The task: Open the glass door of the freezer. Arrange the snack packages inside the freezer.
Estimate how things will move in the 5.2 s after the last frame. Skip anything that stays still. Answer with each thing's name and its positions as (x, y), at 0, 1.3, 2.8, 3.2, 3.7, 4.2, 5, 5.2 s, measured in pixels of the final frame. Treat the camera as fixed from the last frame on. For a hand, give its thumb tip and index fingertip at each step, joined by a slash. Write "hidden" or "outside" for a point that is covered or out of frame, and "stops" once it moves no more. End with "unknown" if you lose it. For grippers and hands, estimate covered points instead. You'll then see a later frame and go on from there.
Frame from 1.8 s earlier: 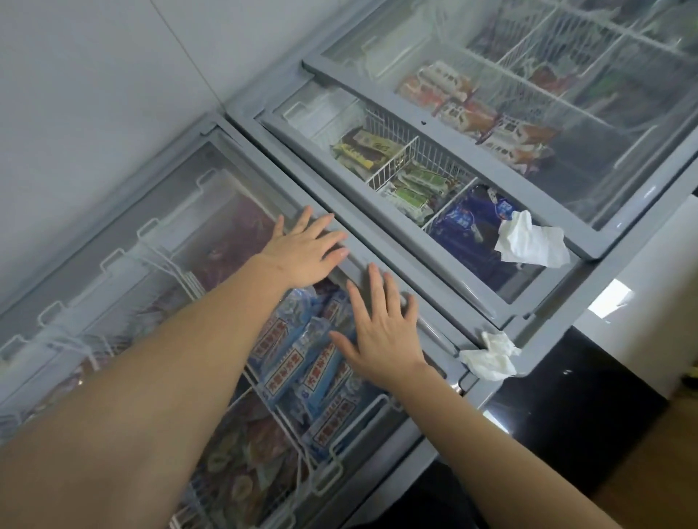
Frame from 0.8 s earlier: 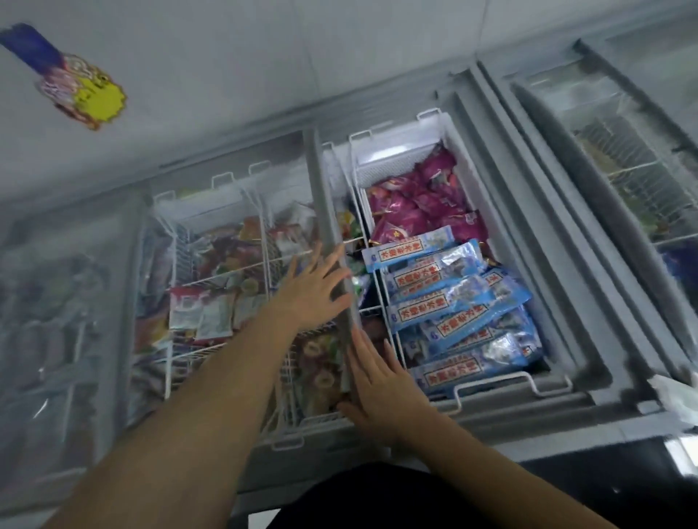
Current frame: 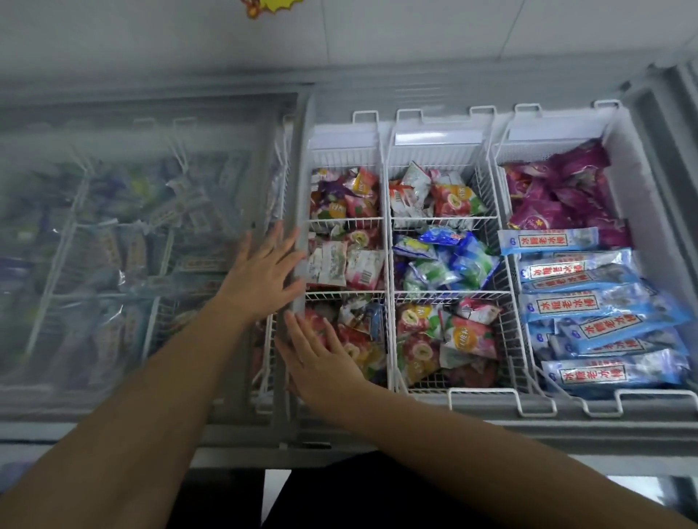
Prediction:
sliding glass freezer door: (109, 267) (123, 262) (233, 304) stops
pink peach snack packet: (316, 320) (316, 320) (320, 322) (423, 319) (424, 333) (428, 326) stops
red passion fruit snack packet: hidden (357, 349) (343, 334) (451, 328) (466, 329) (460, 333) stops
pink peach snack packet: hidden (315, 371) (315, 371) (315, 371) (315, 371) (321, 362) (330, 346) (333, 339)
left hand: (304, 278)/(302, 251) (272, 248)/(263, 228) (303, 325)/(309, 324) (409, 328)/(418, 320) (439, 364)/(430, 334) (353, 338)/(334, 312) (313, 351)/(314, 355) (316, 347)/(316, 352)
right hand: (290, 373)/(280, 330) (372, 366)/(369, 328) (367, 352)/(347, 317) (466, 356)/(453, 312) (451, 359)/(458, 323) (380, 331)/(369, 317) (363, 328)/(348, 317) (375, 317)/(356, 306)

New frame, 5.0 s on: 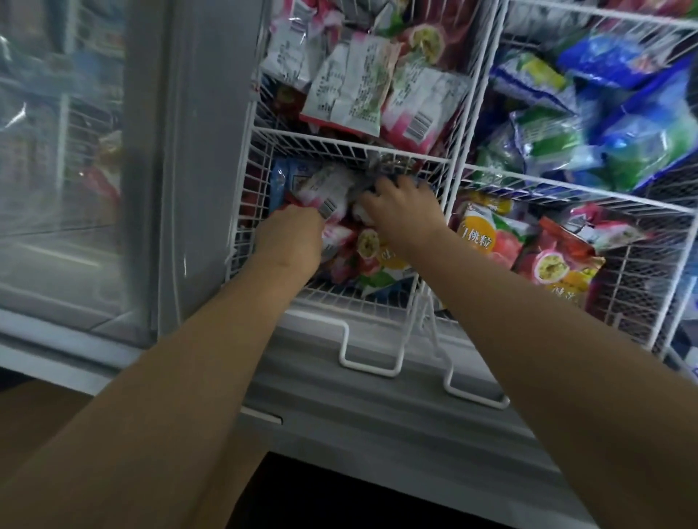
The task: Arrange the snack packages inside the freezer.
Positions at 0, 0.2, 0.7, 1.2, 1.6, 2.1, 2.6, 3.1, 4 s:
pink peach snack packet: (330, 238) (335, 231) (518, 191) (498, 222) (507, 217) stops
white and purple snack packet: (373, 194) (386, 190) (575, 260) (546, 260) (563, 262) stops
white-backed pink snack packet: (327, 191) (327, 191) (327, 191) (327, 191) (327, 191) (348, 182) (349, 186) (360, 178) (505, 263)
red passion fruit snack packet: (376, 262) (376, 262) (376, 262) (376, 262) (369, 258) (360, 254) (353, 250) (424, 251) (574, 238)
left hand: (303, 238)/(303, 247) (303, 236)/(300, 247) (487, 238)/(503, 208) (468, 289)/(480, 239) (427, 251)/(432, 207) (344, 233)/(362, 183) (347, 209)/(317, 171) (354, 207)/(333, 177) (523, 289)/(516, 225)
right hand: (390, 219)/(370, 195) (417, 208)/(386, 179) (576, 281)/(593, 233) (504, 296)/(542, 244) (492, 280)/(498, 256) (365, 259)/(361, 208) (364, 241)/(359, 217) (446, 277)/(447, 209) (515, 292)/(572, 220)

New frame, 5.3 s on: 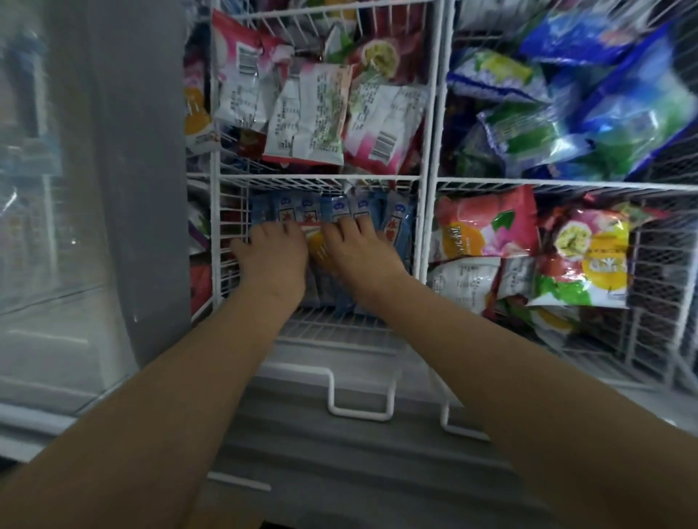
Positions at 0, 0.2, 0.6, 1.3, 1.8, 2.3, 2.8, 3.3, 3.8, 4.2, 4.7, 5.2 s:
pink peach snack packet: (273, 267) (318, 297) (449, 276) (490, 268) (492, 261) (502, 266) (502, 266) hidden hidden hidden hidden hidden
pink peach snack packet: (318, 245) (341, 228) (579, 236) (563, 259) (563, 258) (577, 271) (577, 271) hidden hidden hidden hidden hidden
left hand: (285, 272)/(282, 231) (313, 268)/(300, 217) (435, 257)/(460, 223) (504, 298)/(480, 230) (526, 287)/(523, 218) (533, 116)/(533, 75) (416, 165)/(409, 132) outside outside outside outside outside
right hand: (351, 275)/(332, 224) (366, 282)/(359, 207) (597, 293)/(613, 211) (510, 305)/(545, 227) (533, 298)/(545, 234) (610, 152)/(659, 86) (579, 169)/(640, 96) outside outside outside outside outside

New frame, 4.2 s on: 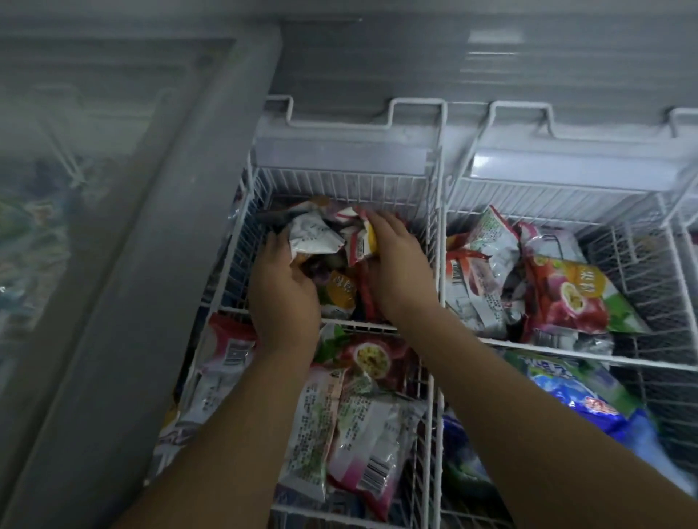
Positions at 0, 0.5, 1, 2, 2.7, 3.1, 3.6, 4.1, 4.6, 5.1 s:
white-backed red snack packet: (313, 235) (568, 244) (493, 265) (470, 268) stops
pink and orange snack packet: (360, 238) (598, 257) (552, 261) (578, 239) stops
purple grape snack packet: (336, 286) (336, 286) (336, 286) (335, 263) (376, 221) (523, 284) (506, 283) (499, 298) stops
pink peach snack packet: (378, 287) (378, 287) (378, 287) (373, 274) (465, 231) (574, 277) (549, 285) (580, 290) stops
pink peach snack packet: (297, 209) (297, 209) (297, 209) (297, 209) (297, 209) (297, 209) (297, 209) (297, 209) (319, 220) (323, 213)
pink peach snack packet: hidden hidden hidden hidden hidden (307, 255) (307, 255) (307, 255) (332, 244) (334, 255)
left hand: (284, 264)/(282, 226) (516, 257)/(548, 201) (508, 296)/(503, 245) (354, 279)/(328, 269) (401, 224)/(362, 203) (522, 278)/(509, 210) (513, 280)/(502, 229) (409, 262)/(389, 229) (304, 242)/(302, 221) (296, 227)/(294, 235)
right hand: (375, 255)/(367, 201) (606, 293)/(610, 227) (513, 284)/(556, 234) (361, 301)/(389, 254) (468, 237)/(458, 202) (587, 299)/(604, 240) (536, 302)/(550, 259) (519, 270)/(533, 226) (327, 280)/(310, 241) (339, 264)/(324, 249)

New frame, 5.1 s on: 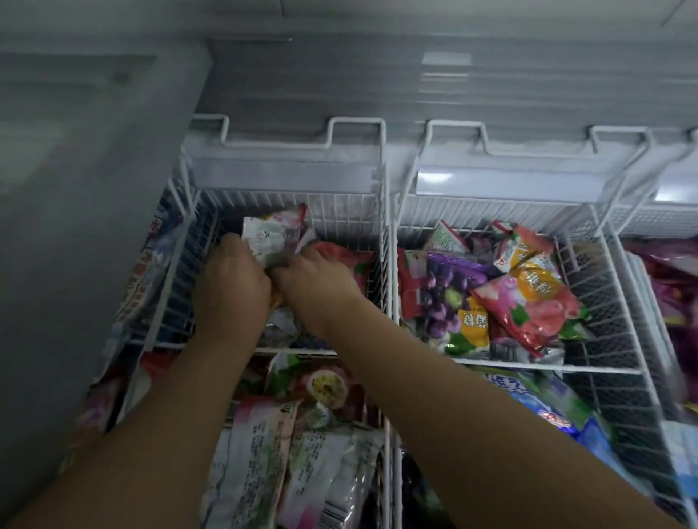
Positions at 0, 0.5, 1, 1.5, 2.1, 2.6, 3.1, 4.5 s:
pink peach snack packet: (273, 235) (442, 225) (442, 256) (426, 275) stops
pink peach snack packet: (286, 278) (489, 283) (535, 293) (528, 314) stops
white-backed pink snack packet: (236, 318) (236, 318) (236, 318) (236, 318) (246, 300) (242, 258) (441, 233) (446, 250)
pink peach snack packet: (347, 265) (347, 265) (347, 265) (347, 265) (310, 258) (306, 235) (538, 261) (543, 269)
blue and yellow-green ice packet: (458, 437) (458, 437) (458, 437) (458, 437) (458, 437) (458, 437) (458, 437) (472, 444)
blue and green ice packet: (603, 493) (603, 493) (603, 493) (603, 493) (603, 493) (603, 493) (603, 493) (582, 482)
left hand: (242, 251)/(239, 260) (391, 233)/(408, 186) (487, 318)/(473, 274) (344, 294)/(336, 268) (272, 322)/(236, 291) (233, 295)/(224, 252) (465, 307)/(482, 235) (429, 476)/(460, 403)
right hand: (291, 288)/(275, 272) (535, 305)/(509, 251) (502, 319)/(506, 267) (447, 285)/(446, 244) (329, 280)/(318, 241) (332, 279)/(305, 217) (505, 309)/(517, 250) (565, 521)/(595, 436)

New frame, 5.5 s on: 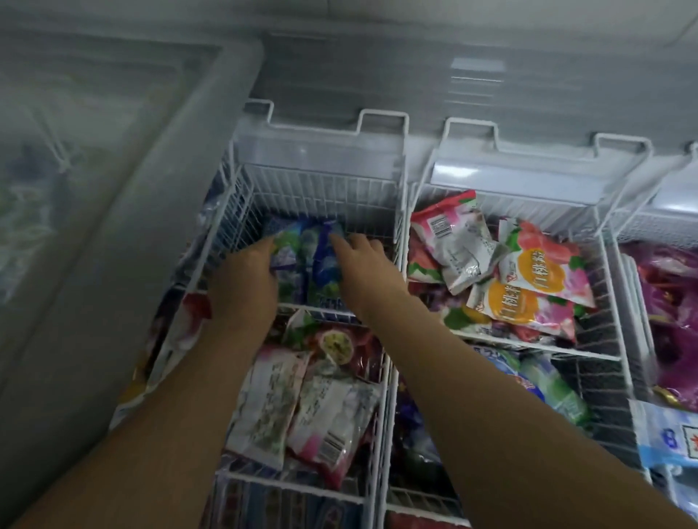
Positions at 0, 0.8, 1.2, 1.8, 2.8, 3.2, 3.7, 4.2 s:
blue and yellow-green ice packet: (281, 251) (307, 288) (307, 288) hidden hidden hidden hidden hidden
blue and green ice packet: (327, 262) (371, 287) (371, 287) hidden hidden hidden hidden hidden
blue ice packet: (507, 369) (501, 375) (489, 376) (291, 233) (306, 269) (306, 269) (306, 269) hidden
blue and green ice packet: (556, 390) (534, 384) (525, 390) (360, 262) (362, 278) (362, 278) (362, 278) hidden
blue and green ice packet: (474, 447) (474, 447) (474, 447) (474, 447) (487, 419) (470, 394) (487, 388) (301, 245)
blue and green ice packet: hidden (517, 500) (517, 500) (517, 500) (517, 500) (509, 485) (528, 490) (359, 274)
left hand: (261, 268)/(275, 239) (476, 396)/(494, 344) (453, 408)/(479, 345) (276, 259)/(267, 212) (499, 491)/(509, 405) (476, 443)/(465, 357) (507, 440)/(480, 350) (299, 272)/(269, 221)
right hand: (350, 283)/(336, 234) (537, 415)/(547, 361) (524, 419)/(553, 362) (363, 279)/(370, 220) (518, 487)/(536, 421) (533, 467)/(516, 426) (580, 473)/(541, 427) (392, 268)/(368, 235)

